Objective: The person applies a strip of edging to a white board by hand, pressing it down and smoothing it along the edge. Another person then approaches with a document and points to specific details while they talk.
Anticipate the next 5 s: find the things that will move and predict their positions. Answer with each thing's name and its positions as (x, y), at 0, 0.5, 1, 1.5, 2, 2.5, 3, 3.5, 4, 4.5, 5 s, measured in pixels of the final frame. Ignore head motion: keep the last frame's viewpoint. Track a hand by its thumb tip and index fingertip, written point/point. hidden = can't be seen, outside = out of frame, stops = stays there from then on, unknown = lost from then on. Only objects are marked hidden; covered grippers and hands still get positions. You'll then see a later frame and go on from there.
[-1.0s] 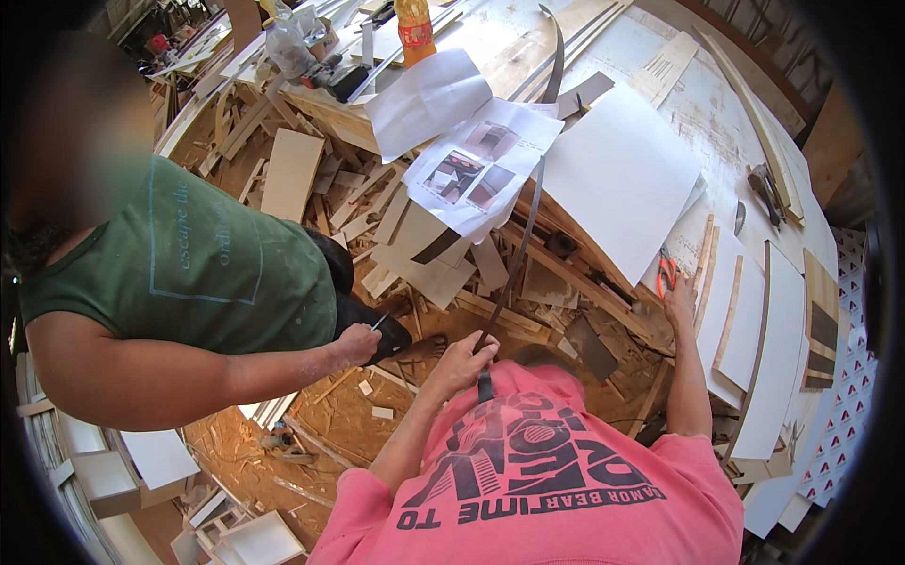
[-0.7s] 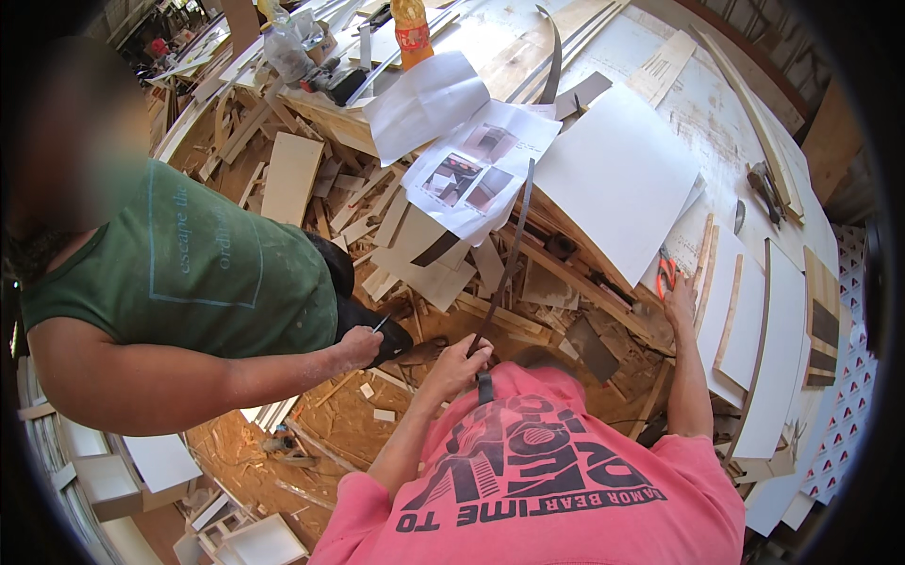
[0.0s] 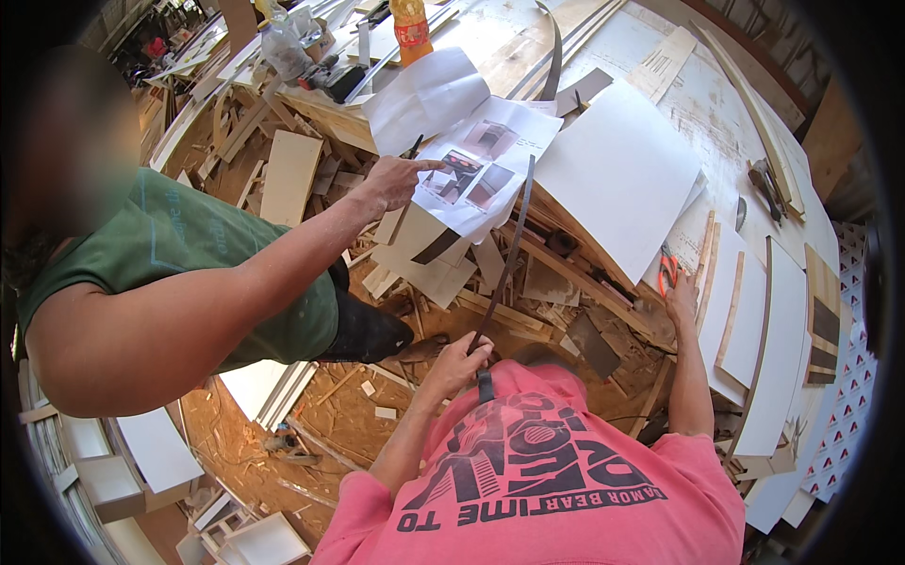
dark edging strip: (513, 254) (459, 257) (449, 258) (476, 267) (510, 255) (506, 257) (504, 256) (507, 256) (508, 256) (511, 261) (517, 253)
left hand: (489, 347)/(489, 348) (463, 328)/(466, 336) (454, 333)/(460, 343) (473, 343)/(474, 351) (484, 352)/(482, 356) (487, 348)/(483, 355) (487, 348)/(485, 353) (488, 348)/(485, 354) (488, 348)/(485, 354) (490, 344)/(486, 350) (496, 342)/(492, 348)
right hand: (673, 291)/(678, 271) (673, 291)/(678, 270) (674, 291)/(678, 270) (672, 290)/(680, 270) (671, 287)/(678, 270) (673, 290)/(679, 270) (672, 290)/(677, 269) (673, 291)/(677, 270) (672, 290)/(678, 270) (669, 284)/(677, 268) (666, 274)/(677, 262)

